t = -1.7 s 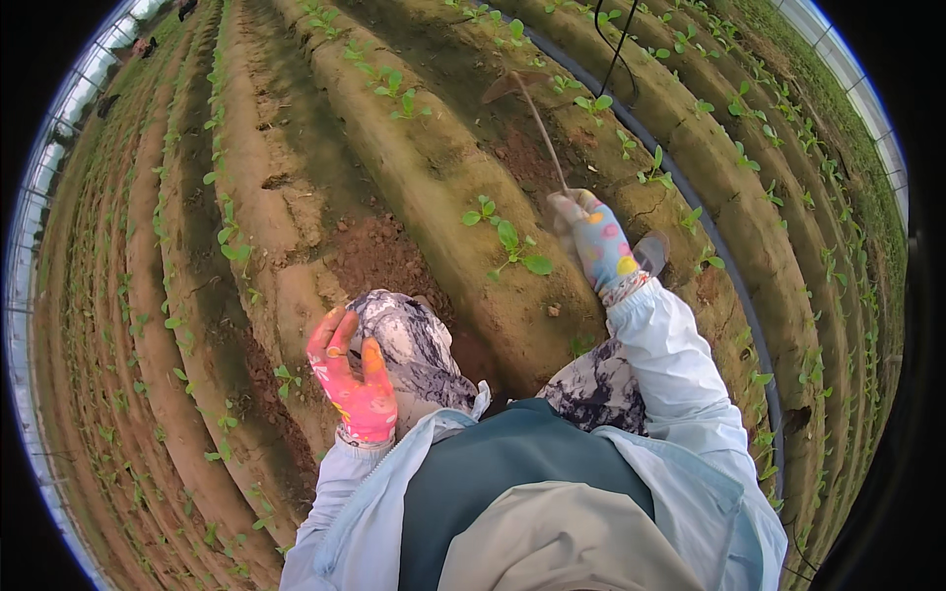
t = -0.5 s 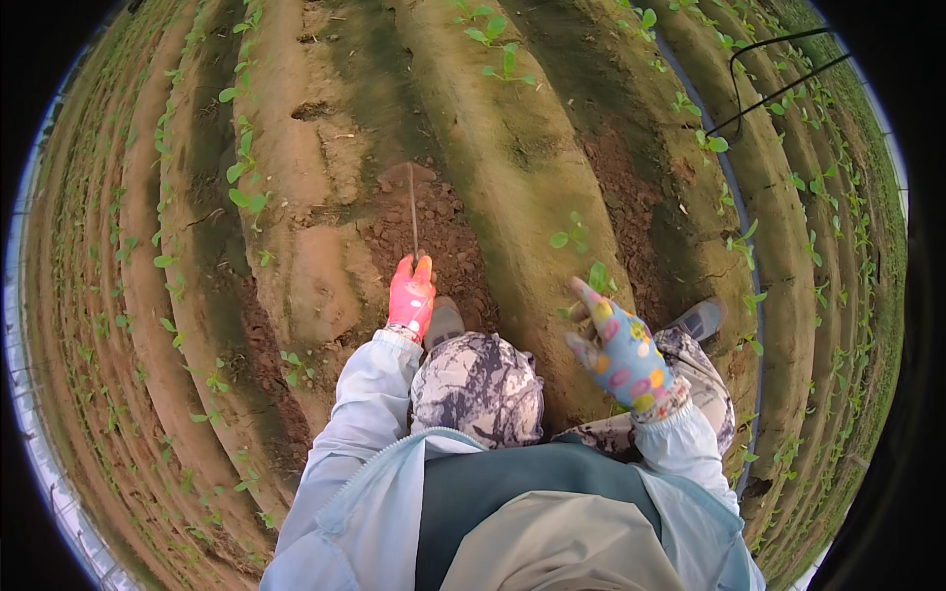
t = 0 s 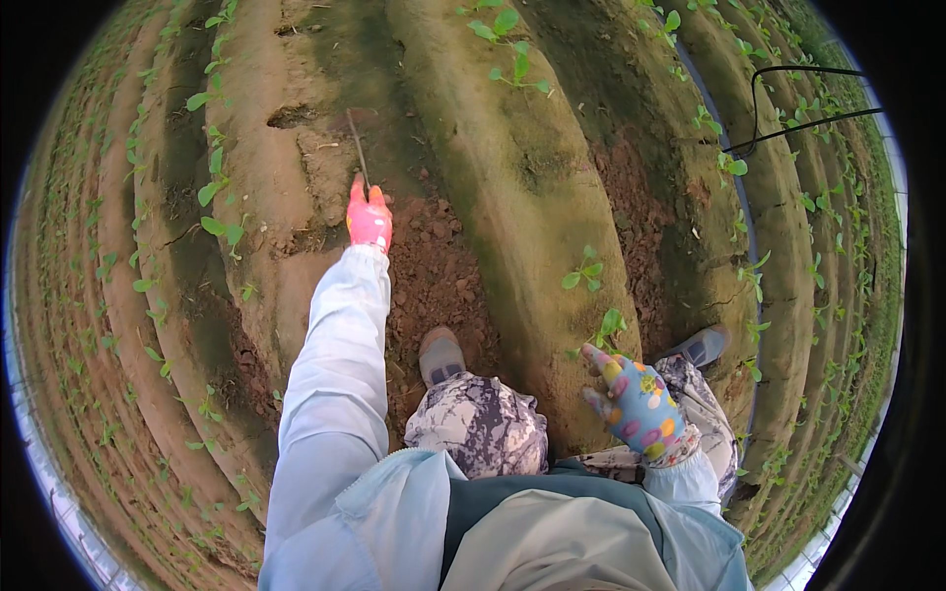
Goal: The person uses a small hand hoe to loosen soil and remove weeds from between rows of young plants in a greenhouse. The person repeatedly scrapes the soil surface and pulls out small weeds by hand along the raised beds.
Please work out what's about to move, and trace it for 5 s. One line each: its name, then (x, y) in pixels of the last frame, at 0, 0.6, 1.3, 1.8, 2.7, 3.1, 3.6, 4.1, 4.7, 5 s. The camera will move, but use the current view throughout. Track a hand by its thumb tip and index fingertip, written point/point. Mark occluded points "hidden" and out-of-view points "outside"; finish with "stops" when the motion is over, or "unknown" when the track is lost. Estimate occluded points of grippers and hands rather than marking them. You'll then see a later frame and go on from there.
small metal hand hoe: (361, 154) (399, 146) (429, 256) (409, 163) (403, 282) (369, 198) (416, 280) (393, 230) (399, 210) (427, 226)
left hand: (376, 190)/(362, 180) (413, 182)/(400, 166) (436, 307)/(425, 283) (414, 210)/(403, 189) (415, 320)/(406, 305) (387, 247)/(378, 233) (424, 322)/(414, 303) (399, 283)/(387, 263) (398, 259)/(390, 238) (432, 271)/(442, 264)
right hand: (590, 397)/(591, 350) (592, 379)/(587, 331) (589, 396)/(585, 348) (584, 391)/(581, 348) (574, 386)/(570, 346) (571, 393)/(568, 354) (572, 394)/(568, 354) (573, 401)/(569, 359) (573, 407)/(568, 364) (566, 407)/(565, 368)

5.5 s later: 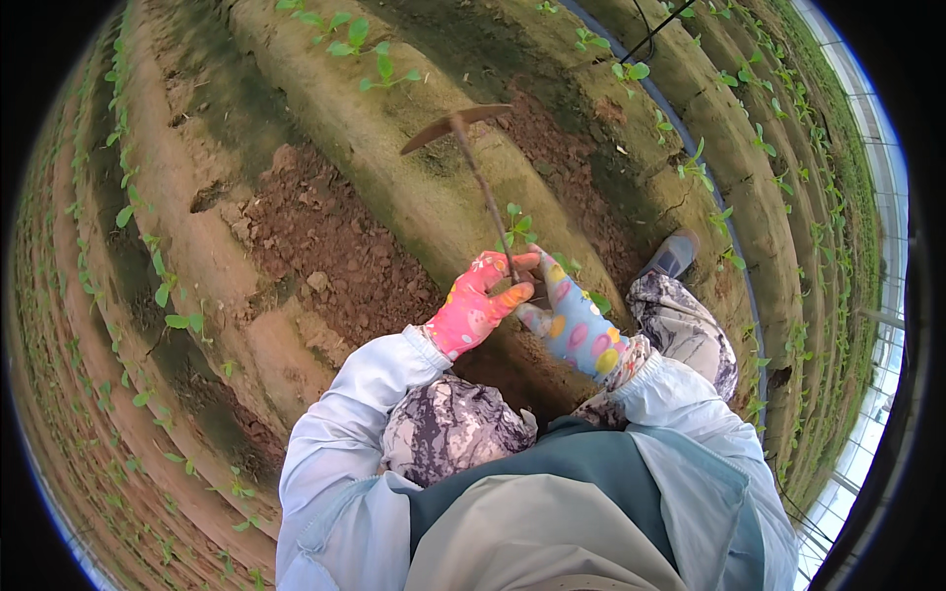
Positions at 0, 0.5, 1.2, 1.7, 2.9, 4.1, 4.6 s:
small metal hand hoe: (486, 198) (532, 196) (528, 108) (516, 122) (603, 188) (457, 265) (456, 259)
left hand: (522, 287)/(523, 269) (498, 274)/(506, 258) (474, 207)/(466, 171) (473, 208)/(467, 171) (476, 203)/(469, 167) (384, 205)/(377, 183) (381, 219)/(368, 198)
right hand: (520, 312)/(522, 256) (567, 269)/(554, 268) (540, 129)/(537, 135) (542, 153)/(543, 157) (623, 221)/(629, 220) (507, 325)/(505, 310) (515, 319)/(516, 294)

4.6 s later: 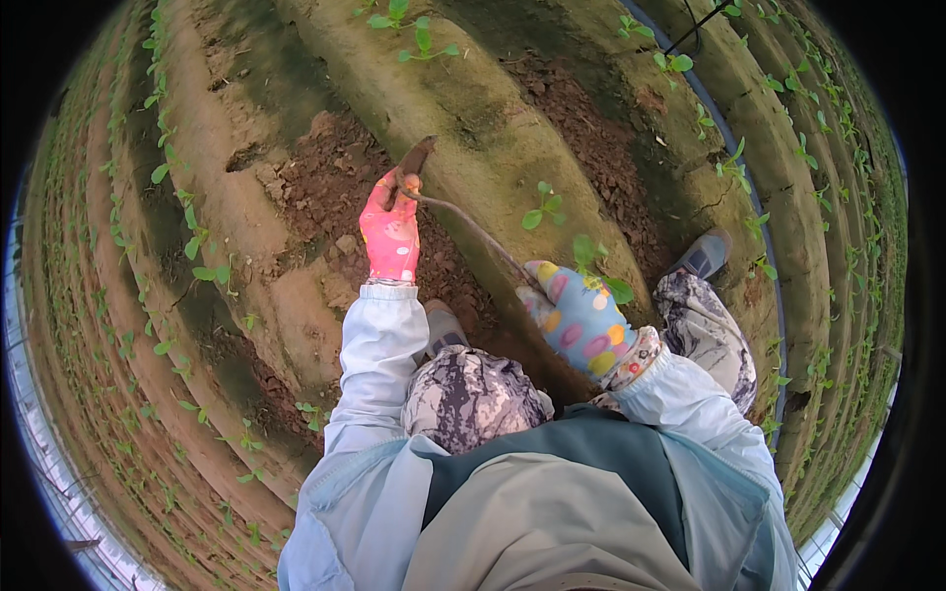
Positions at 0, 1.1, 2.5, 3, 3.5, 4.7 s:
small metal hand hoe: (477, 229) (485, 266) (473, 234) (472, 238) (611, 150) (857, 273)
left hand: (409, 186)/(397, 166) (425, 212)/(417, 191) (378, 172)/(406, 167) (380, 195)/(382, 181) (396, 285)/(397, 283) (417, 393)/(392, 376)
right hand: (530, 294)/(534, 270) (551, 318)/(548, 291) (538, 285)/(525, 318) (537, 295)/(533, 303) (621, 248)/(601, 256) (818, 350)/(823, 294)

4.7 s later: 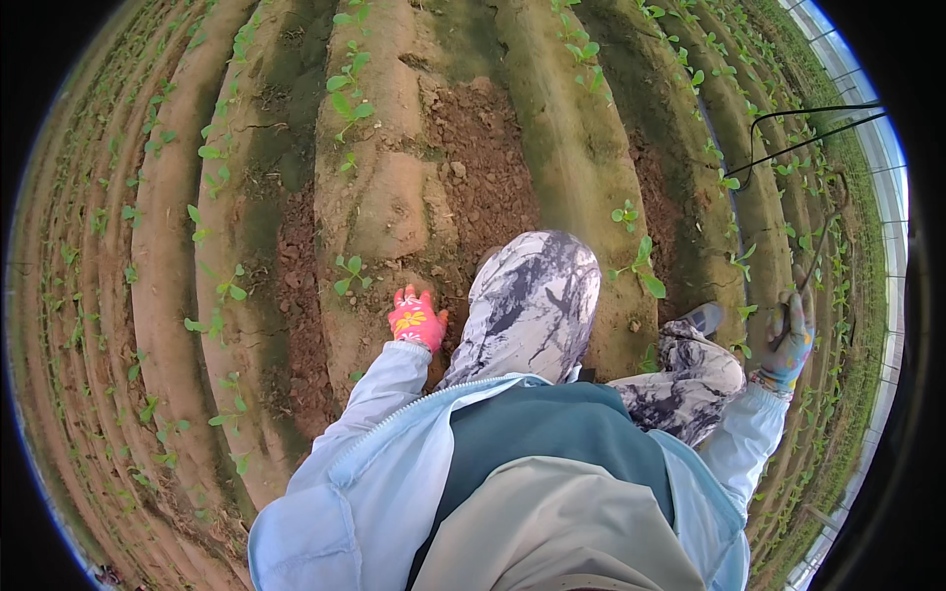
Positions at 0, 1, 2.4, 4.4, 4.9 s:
small metal hand hoe: (817, 251) (746, 221) (432, 90) (379, 107) (393, 73)
left hand: (443, 316)/(426, 291) (419, 295)/(412, 278) (439, 129)/(431, 130) (389, 135)/(378, 127) (397, 98)/(387, 95)
right hand: (799, 300)/(799, 274) (777, 245)/(775, 230) (548, 142)/(531, 113) (598, 175)/(580, 160) (602, 176)/(586, 162)

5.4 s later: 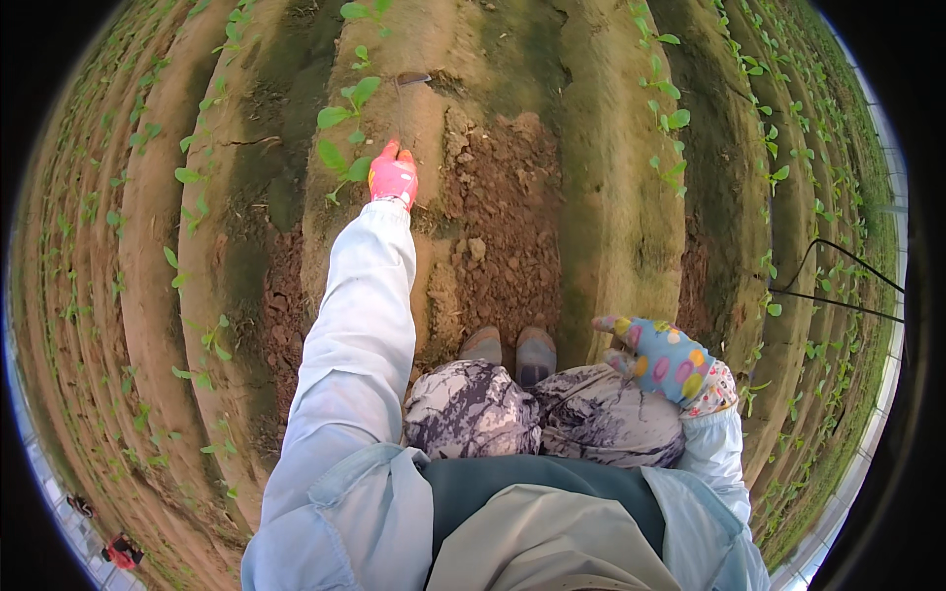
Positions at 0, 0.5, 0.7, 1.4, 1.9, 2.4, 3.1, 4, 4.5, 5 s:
small metal hand hoe: (396, 118) (416, 146) (412, 185) (279, 247) (294, 211) (292, 314) (289, 235) (292, 350) (283, 258) (280, 278)
left hand: (401, 149)/(390, 135) (414, 198)/(405, 174) (412, 235)/(401, 214) (284, 282)/(279, 272) (295, 245)/(293, 230) (295, 347)/(288, 328) (290, 275)/(289, 260) (301, 389)/(294, 374) (285, 281)/(288, 281) (279, 300)/(284, 297)
right hand: (614, 357)/(603, 325) (618, 359)/(604, 325) (619, 362)/(604, 328) (623, 348)/(615, 333) (642, 362)/(635, 346) (636, 363)/(627, 351) (647, 363)/(642, 349) (650, 355)/(641, 340) stops

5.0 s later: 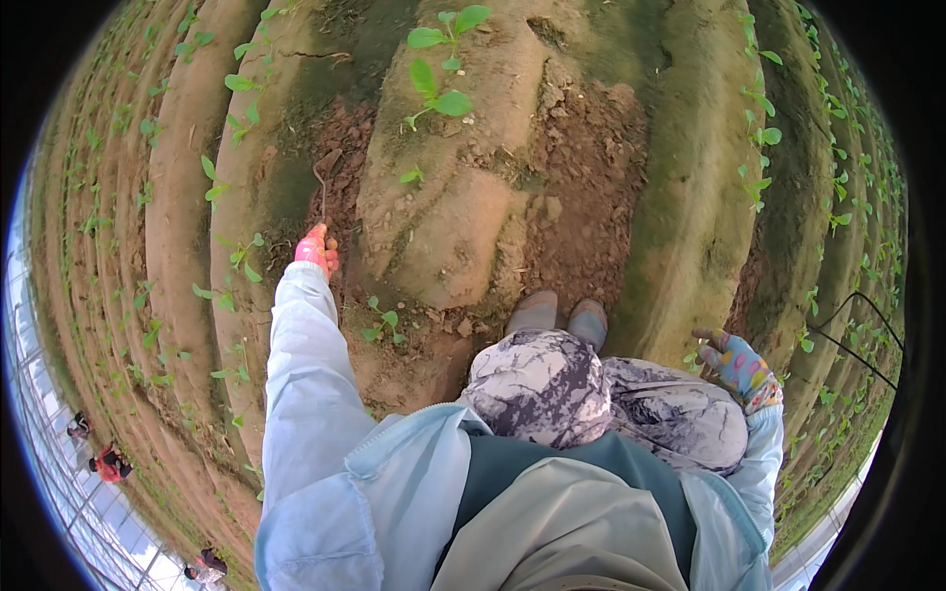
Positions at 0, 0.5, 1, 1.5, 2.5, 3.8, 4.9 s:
small metal hand hoe: (324, 201) (332, 174) (334, 131) (694, 221) (783, 333) (736, 342) (737, 372)
left hand: (320, 225)/(326, 223) (329, 199)/(329, 197) (335, 227)/(330, 199) (630, 278)/(664, 207) (515, 252)/(512, 222) (484, 251)/(466, 269) (477, 374)/(466, 367)
right hand: (703, 353)/(697, 336) (702, 352)/(697, 334) (698, 352)/(692, 323) (677, 331)/(666, 303) (762, 357)/(760, 347) (741, 359)/(739, 348) (726, 412)/(735, 396)

